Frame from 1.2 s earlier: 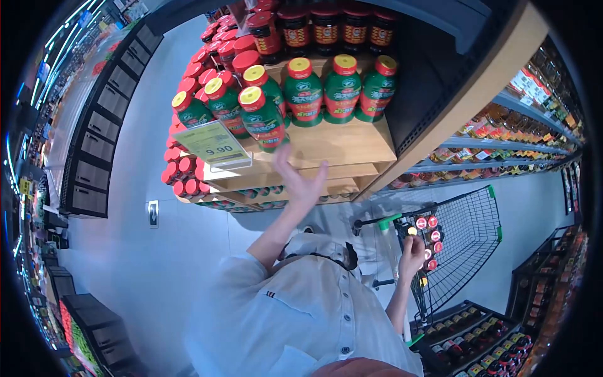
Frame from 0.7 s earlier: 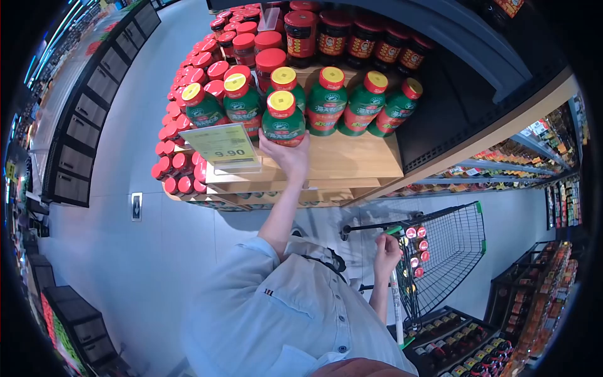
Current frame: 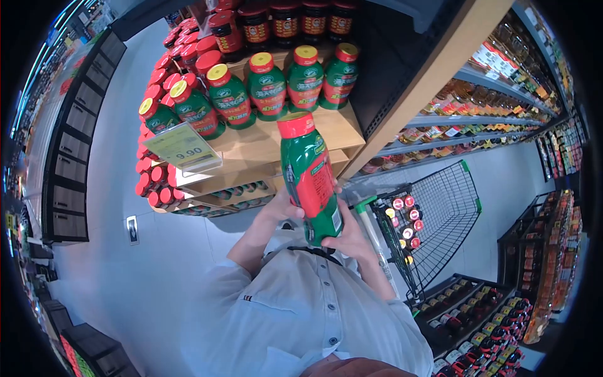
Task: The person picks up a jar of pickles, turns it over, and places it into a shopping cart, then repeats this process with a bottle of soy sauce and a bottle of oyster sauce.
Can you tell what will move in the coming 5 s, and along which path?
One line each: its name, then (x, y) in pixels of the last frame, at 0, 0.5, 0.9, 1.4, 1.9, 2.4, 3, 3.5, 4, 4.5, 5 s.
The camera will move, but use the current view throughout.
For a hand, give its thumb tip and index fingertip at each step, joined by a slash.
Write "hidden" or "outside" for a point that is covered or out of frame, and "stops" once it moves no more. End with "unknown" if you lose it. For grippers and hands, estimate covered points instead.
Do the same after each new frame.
green oyster sauce bottle with red and yellow cap: (310, 181) (365, 191) (383, 213) (383, 208) (368, 188) (355, 231) (458, 249) (433, 242) (427, 242) (436, 238) (436, 242)
left hand: (301, 216)/(329, 170) (357, 231)/(365, 185) (358, 216)/(370, 205) (363, 220)/(372, 191) (365, 217)/(371, 185) (329, 248)/(359, 228) (395, 235)/(399, 221) (389, 226)/(390, 223) stops
right hand: (318, 238)/(331, 195) (337, 238)/(364, 199) (403, 249)/(352, 246) (384, 259)/(356, 215) (341, 226)/(375, 203) (368, 260)/(398, 230) (456, 257)/(470, 256) (431, 245)/(440, 246) (424, 244)/(432, 245) (434, 241)/(441, 243) (434, 242)/(441, 244)

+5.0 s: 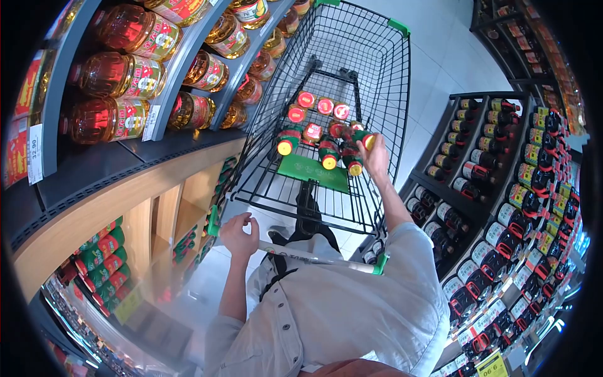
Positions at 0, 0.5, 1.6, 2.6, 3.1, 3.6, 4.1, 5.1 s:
green oyster sauce bottle with red and yellow cap: (363, 139) (365, 107) (366, 118) stops
green oyster sauce bottle with red and yellow cap: (100, 235) (100, 235) (100, 235) (100, 235) (90, 217) (133, 271) (156, 280) (179, 286)
left hand: (251, 219)/(249, 216) (252, 219)/(251, 216) (253, 221)/(249, 216) (191, 278)/(190, 269) (187, 281)/(185, 271) (137, 294)/(148, 277) (147, 292)/(172, 300) (155, 306)/(174, 284)
right hand: (358, 142)/(373, 135) (367, 112)/(374, 102) (349, 138)/(354, 123) (114, 263)/(104, 253) (74, 237)/(68, 220) (92, 293)/(98, 281) (108, 292)/(115, 278) (169, 318)/(167, 289)

